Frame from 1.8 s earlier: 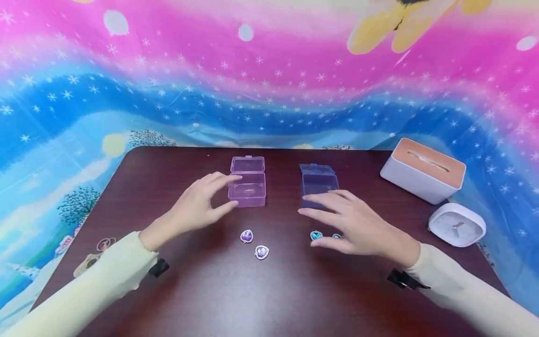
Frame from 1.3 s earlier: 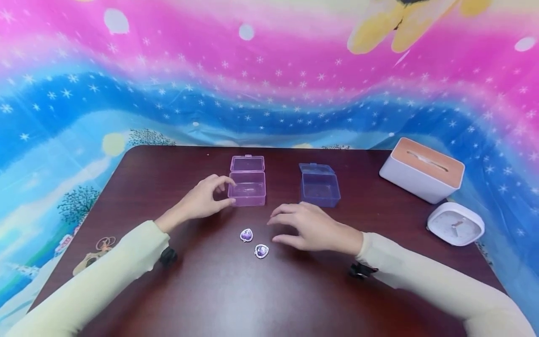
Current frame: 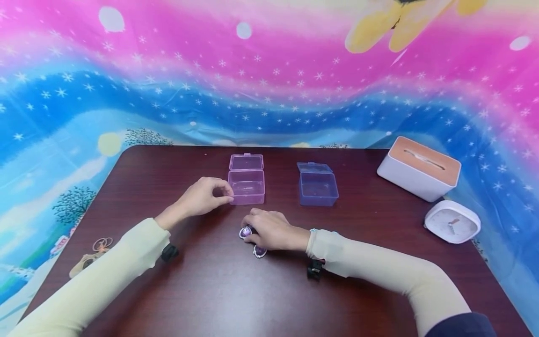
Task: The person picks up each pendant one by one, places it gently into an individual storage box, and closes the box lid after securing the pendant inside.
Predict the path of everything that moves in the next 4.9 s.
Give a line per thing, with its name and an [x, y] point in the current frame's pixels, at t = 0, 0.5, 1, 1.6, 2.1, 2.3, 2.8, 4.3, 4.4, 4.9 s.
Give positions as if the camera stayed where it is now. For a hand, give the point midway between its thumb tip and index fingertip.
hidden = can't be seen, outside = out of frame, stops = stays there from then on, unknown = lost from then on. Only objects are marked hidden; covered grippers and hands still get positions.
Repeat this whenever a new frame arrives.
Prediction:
purple heart pendant: [245, 233] [250, 208] [255, 184] [253, 181] [250, 185] [250, 186] hidden [254, 192] stops
right hand: [240, 235] [243, 210] [248, 185] [247, 183] [244, 186] [243, 187] [245, 186] [252, 251] stops

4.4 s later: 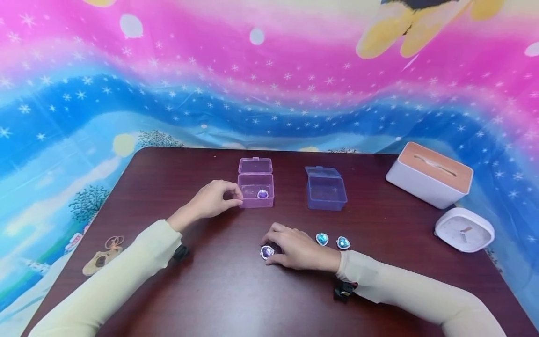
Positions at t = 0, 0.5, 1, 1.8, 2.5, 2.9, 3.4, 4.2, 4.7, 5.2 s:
purple heart pendant: [267, 252] [268, 248] [267, 231] [262, 191] [253, 185] [250, 186] [247, 192] stops
left hand: [237, 202] [238, 202] [238, 202] [236, 202] [237, 203] [237, 202] [237, 203] [282, 199] [311, 200] [311, 201]
right hand: [259, 253] [259, 249] [259, 234] [254, 193] [247, 186] [243, 186] [240, 190] [303, 191] [339, 227] [335, 241]

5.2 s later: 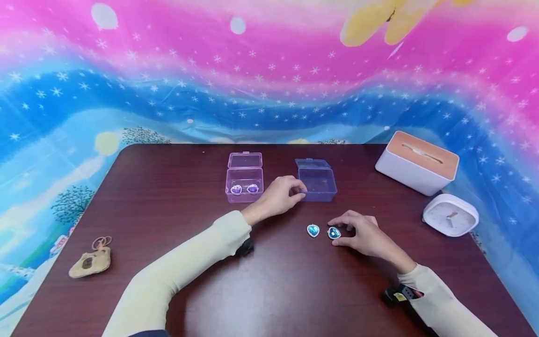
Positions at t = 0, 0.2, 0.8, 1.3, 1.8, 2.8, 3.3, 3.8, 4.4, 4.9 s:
blue heart pendant: [334, 233] [334, 233] [336, 232] [336, 234] [334, 229] [326, 179] [321, 180] [317, 180] [311, 188] [311, 188]
right hand: [326, 233] [326, 232] [329, 231] [330, 235] [329, 231] [320, 181] [315, 181] [312, 183] [316, 181] [318, 221]

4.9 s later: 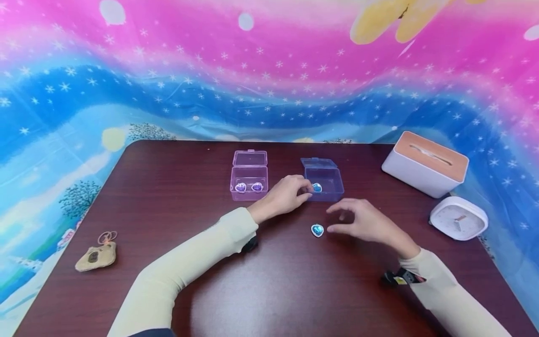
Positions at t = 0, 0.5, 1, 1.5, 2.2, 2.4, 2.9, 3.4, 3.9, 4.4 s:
blue heart pendant: [318, 229] [317, 230] [318, 229] [332, 199] [329, 181] [328, 183] [326, 187] stops
left hand: [308, 194] [308, 194] [308, 194] [307, 194] [307, 194] [307, 194] [307, 194] [308, 194] [306, 183] [307, 182]
right hand: [322, 221] [311, 231] [312, 231] [324, 202] [322, 183] [321, 184] [321, 186] [322, 186] [330, 165] [331, 164]

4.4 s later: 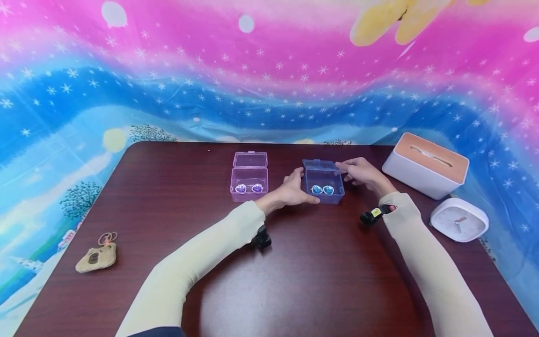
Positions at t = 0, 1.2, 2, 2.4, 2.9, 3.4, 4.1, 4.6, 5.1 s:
right hand: [331, 165] [339, 151] [338, 161] [338, 167] [337, 175] [334, 182] [335, 180] [334, 181] [340, 166]

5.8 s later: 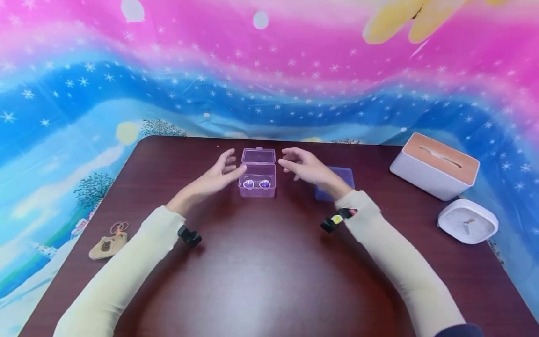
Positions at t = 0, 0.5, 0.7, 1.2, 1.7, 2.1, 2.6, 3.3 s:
left hand: [237, 158] [244, 177] [247, 177] [245, 176] [246, 176] [246, 178] [245, 179] [244, 170]
right hand: [277, 157] [269, 157] [269, 157] [265, 152] [265, 147] [262, 156] [263, 172] [263, 174]

